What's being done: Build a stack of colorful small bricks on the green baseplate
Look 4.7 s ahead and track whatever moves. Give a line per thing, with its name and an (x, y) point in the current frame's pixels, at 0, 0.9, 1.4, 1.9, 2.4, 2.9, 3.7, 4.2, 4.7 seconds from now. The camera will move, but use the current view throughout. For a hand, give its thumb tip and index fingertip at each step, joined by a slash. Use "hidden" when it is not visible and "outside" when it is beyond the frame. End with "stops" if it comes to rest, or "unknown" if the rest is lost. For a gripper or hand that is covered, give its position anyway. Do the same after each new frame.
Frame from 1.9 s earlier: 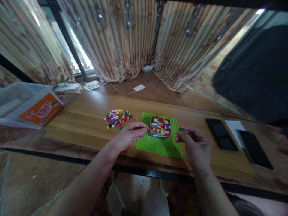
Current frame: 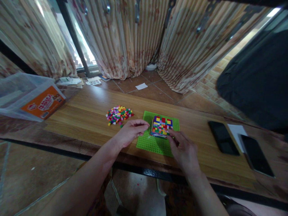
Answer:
small green brick: (168, 133) (168, 135) (171, 135) (155, 138) (156, 137) (174, 132) (170, 134) (170, 133) (173, 132)
left hand: (151, 127)/(149, 127) (151, 128)/(150, 127) (151, 128)/(149, 127) (157, 136)/(157, 132) (158, 140)/(158, 135) (150, 127)/(149, 126) (152, 130)/(152, 130) (153, 130)/(152, 130) (152, 129)/(150, 127)
right hand: (170, 136)/(166, 132) (170, 135)/(166, 137) (173, 134)/(171, 136) (156, 139)/(152, 134) (156, 140)/(154, 138) (175, 134)/(172, 132) (171, 134)/(170, 135) (171, 134)/(169, 136) (173, 133)/(171, 134)

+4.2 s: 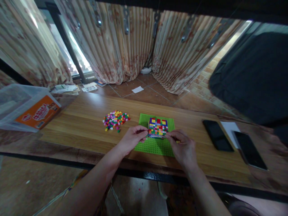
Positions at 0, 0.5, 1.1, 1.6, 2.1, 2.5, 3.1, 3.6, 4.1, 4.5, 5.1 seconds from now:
small green brick: (166, 135) (168, 134) (151, 142) (163, 136) (165, 137) (175, 138) (169, 134) (165, 133) (168, 132) stops
left hand: (150, 133)/(149, 133) (148, 132)/(146, 130) (153, 142)/(153, 136) (149, 133)/(148, 131) stops
right hand: (167, 135)/(165, 138) (169, 135)/(167, 136) (150, 145)/(148, 143) (165, 139)/(163, 137) (166, 140)/(167, 138) (178, 132)/(180, 133) (168, 135)/(168, 134) (164, 132)/(167, 134) (169, 130)/(169, 133) (168, 134)/(169, 130) (166, 133)/(168, 131)

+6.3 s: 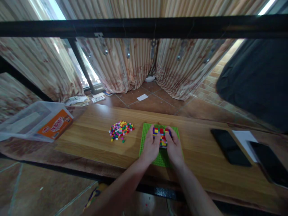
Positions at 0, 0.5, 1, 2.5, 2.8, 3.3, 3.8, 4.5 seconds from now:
small lilac brick: hidden hidden hidden hidden hidden hidden (142, 130) (160, 132)
left hand: (159, 133)/(154, 125) (157, 141)/(153, 132) (152, 138)/(151, 132) (119, 131)/(121, 129) (120, 131)/(122, 130) (121, 132)/(122, 132) (141, 129)/(142, 129) (157, 134)/(162, 129)
right hand: (167, 131)/(166, 127) (167, 138)/(166, 134) (164, 138)/(164, 134) (165, 135)/(162, 135) (164, 135)/(162, 135) (163, 135)/(161, 135) (174, 130)/(168, 131) (163, 131)/(159, 132)

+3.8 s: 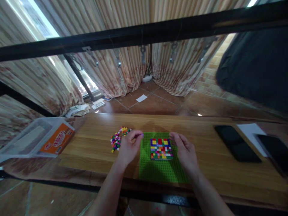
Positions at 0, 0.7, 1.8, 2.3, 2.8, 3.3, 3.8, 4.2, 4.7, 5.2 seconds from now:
small lilac brick: (142, 136) (161, 136) (159, 139) stops
small lilac brick: hidden hidden hidden hidden hidden hidden hidden (152, 140) (161, 140) (160, 140)
left hand: (141, 136)/(143, 136) (158, 139)/(163, 134) (157, 139)/(158, 133) (119, 134)/(121, 134) (116, 140)/(120, 137) (119, 140)/(122, 140) (120, 137)/(123, 138) (151, 141)/(154, 141) (161, 141)/(162, 144) (160, 141)/(161, 141)
right hand: (175, 134)/(169, 135) (164, 136)/(160, 137) (161, 137)/(160, 138) (165, 136)/(163, 138) (165, 137)/(164, 138) (165, 138)/(164, 138) (164, 138)/(163, 138) (164, 137)/(162, 138) (163, 136)/(162, 139) (161, 138)/(161, 138)

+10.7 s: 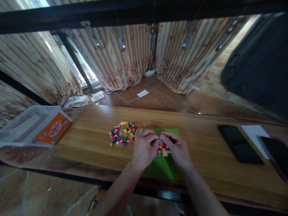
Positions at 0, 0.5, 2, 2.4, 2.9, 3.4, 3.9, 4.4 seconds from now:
left hand: (160, 139)/(161, 141) (158, 138)/(160, 140) (130, 134)/(131, 131) (132, 132)/(134, 132) (158, 141)/(160, 140) (158, 139)/(160, 141) (158, 140)/(160, 141) (129, 136)/(132, 135)
right hand: (161, 136)/(161, 134) (160, 136)/(160, 135) (169, 132)/(164, 134) (168, 133)/(164, 134) (162, 135)/(161, 134) (160, 135)/(160, 134) (159, 134)/(159, 135) (170, 131)/(166, 134)

